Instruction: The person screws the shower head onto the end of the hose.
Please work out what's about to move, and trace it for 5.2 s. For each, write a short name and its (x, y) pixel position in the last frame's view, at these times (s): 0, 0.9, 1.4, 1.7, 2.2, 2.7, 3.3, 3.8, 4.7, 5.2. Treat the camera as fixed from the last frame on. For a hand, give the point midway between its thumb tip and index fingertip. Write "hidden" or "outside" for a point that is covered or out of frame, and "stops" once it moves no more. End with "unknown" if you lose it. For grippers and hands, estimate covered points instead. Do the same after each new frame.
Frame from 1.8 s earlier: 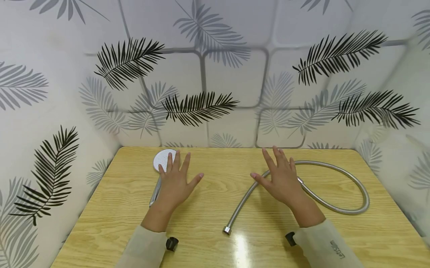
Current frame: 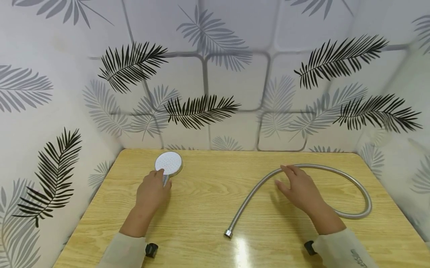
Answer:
chrome shower head with white face: (167, 170) (167, 170) (166, 171) (167, 171) (166, 171) (167, 172) (168, 173) (171, 171) (176, 162) (177, 159)
flexible metal shower hose: (326, 167) (326, 167) (326, 168) (326, 168) (326, 168) (325, 168) (323, 168) (321, 167) (316, 166) (313, 165)
left hand: (171, 173) (167, 180) (167, 183) (169, 184) (170, 181) (172, 182) (177, 183) (180, 182) (191, 175) (195, 171)
right hand: (275, 171) (287, 175) (294, 179) (297, 182) (295, 182) (293, 181) (290, 176) (286, 174) (276, 173) (271, 173)

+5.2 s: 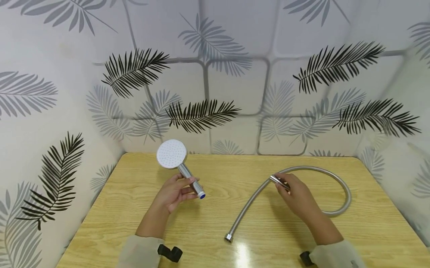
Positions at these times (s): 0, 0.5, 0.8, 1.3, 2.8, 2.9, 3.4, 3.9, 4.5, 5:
chrome shower head with white face: (178, 162) (181, 160) (182, 160) (187, 158) (193, 159) (194, 159) (193, 161) stops
flexible metal shower hose: (313, 168) (310, 167) (308, 167) (306, 166) (302, 166) stops
left hand: (196, 174) (200, 172) (201, 171) (207, 170) (217, 167) stops
right hand: (272, 177) (266, 177) (262, 179) (257, 180) (241, 187) (239, 187) (237, 187) (237, 186) (237, 185) (239, 187)

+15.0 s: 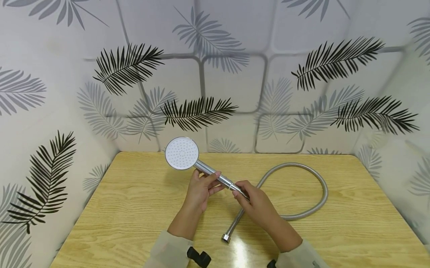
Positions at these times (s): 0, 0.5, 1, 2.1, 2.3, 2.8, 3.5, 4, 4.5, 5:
chrome shower head with white face: (193, 162) (192, 161) (193, 161) (194, 161) (194, 160) (196, 158) (198, 156) (197, 159) (198, 165) (200, 172)
left hand: (217, 168) (216, 167) (217, 167) (218, 168) (219, 168) (219, 166) (219, 167) (219, 167) (220, 172) (221, 176)

